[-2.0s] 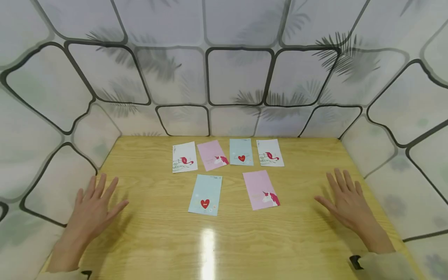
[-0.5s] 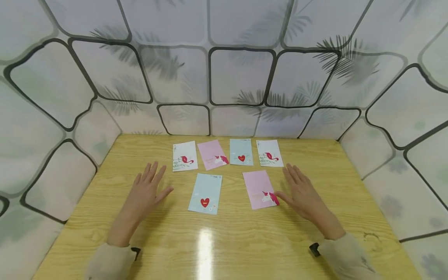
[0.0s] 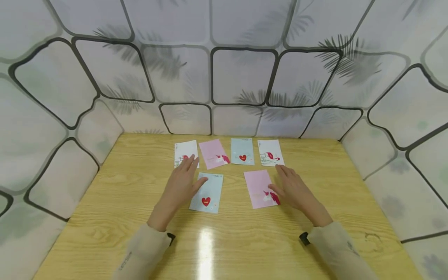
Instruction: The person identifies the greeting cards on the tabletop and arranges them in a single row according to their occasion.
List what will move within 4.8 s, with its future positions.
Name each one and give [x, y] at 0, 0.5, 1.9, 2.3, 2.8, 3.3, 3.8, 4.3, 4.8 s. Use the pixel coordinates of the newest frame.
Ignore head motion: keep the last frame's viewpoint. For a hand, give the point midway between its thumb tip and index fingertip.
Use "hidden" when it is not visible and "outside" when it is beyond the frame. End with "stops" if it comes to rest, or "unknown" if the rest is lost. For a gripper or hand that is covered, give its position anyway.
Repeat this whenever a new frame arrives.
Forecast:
pink unicorn greeting card: [262, 189] [262, 189] [262, 189] [263, 191] [263, 191] [262, 192] [265, 189] [291, 188] [322, 192]
left hand: [202, 169] [229, 165] [251, 179] [253, 180] [253, 180] [253, 176] [256, 169] [276, 166] [303, 168]
right hand: [273, 176] [266, 173] [262, 179] [262, 178] [263, 178] [268, 175] [274, 172] [299, 168] [330, 168]

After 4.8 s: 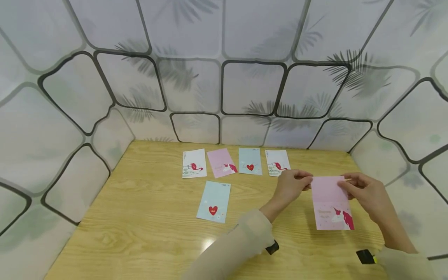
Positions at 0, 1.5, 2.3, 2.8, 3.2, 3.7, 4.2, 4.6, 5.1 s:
pink unicorn greeting card: [332, 203] [328, 220] stops
left hand: [312, 178] [308, 202] [311, 210] [311, 210] [310, 207] [286, 187] [234, 165] [209, 154] [202, 146]
right hand: [339, 179] [331, 201] [330, 202] [331, 203] [332, 201] [328, 188] [304, 169] [281, 157] [258, 146]

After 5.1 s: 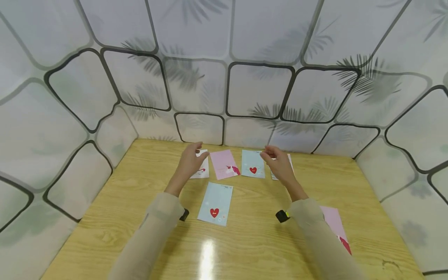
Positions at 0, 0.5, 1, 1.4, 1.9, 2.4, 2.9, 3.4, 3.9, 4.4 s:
pink unicorn greeting card: [225, 164] [225, 164] [225, 164] [225, 164] [225, 165] [225, 165] [225, 164] [220, 157] [230, 154] [242, 165]
left hand: [205, 148] [209, 147] [212, 150] [214, 152] [214, 158] [215, 157] [215, 151] [215, 140] [222, 137] [232, 144]
right hand: [262, 150] [246, 146] [235, 150] [229, 152] [226, 159] [226, 155] [227, 153] [233, 140] [242, 137] [255, 147]

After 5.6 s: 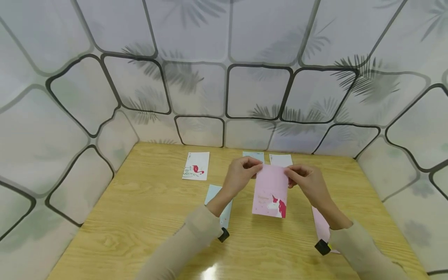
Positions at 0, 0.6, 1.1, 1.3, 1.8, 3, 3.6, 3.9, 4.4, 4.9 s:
pink unicorn greeting card: [271, 191] [280, 202] [287, 205] [290, 207] [293, 211] [297, 215] stops
left hand: [262, 165] [270, 175] [277, 179] [277, 181] [280, 187] [281, 193] stops
right hand: [284, 171] [292, 180] [298, 183] [299, 184] [301, 189] [303, 197] stops

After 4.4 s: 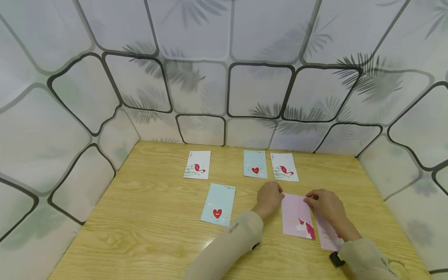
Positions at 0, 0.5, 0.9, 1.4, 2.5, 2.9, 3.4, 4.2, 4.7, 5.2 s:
left hand: [282, 194] [282, 193] [280, 191] [263, 180] [219, 168] [211, 167] [207, 171] [210, 181] [211, 183] [212, 185]
right hand: [305, 199] [305, 200] [306, 194] [298, 187] [276, 177] [270, 178] [257, 180] [240, 186] [233, 191] [230, 192]

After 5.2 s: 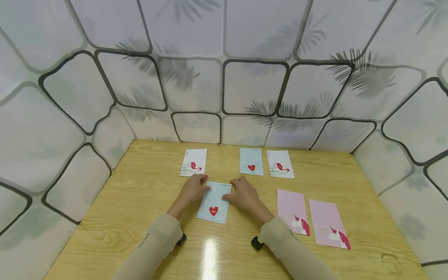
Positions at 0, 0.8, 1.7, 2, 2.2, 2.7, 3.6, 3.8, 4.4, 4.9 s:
light blue greeting card with red heart: [214, 202] [215, 202] [221, 201] [227, 200] [231, 200] [242, 196] [260, 194] [261, 195] [262, 198] [262, 201]
left hand: [209, 183] [210, 185] [212, 180] [217, 178] [221, 177] [230, 172] [247, 169] [249, 171] [250, 175] [251, 178]
right hand: [227, 189] [226, 191] [233, 185] [239, 182] [244, 181] [255, 176] [273, 172] [275, 173] [275, 177] [274, 181]

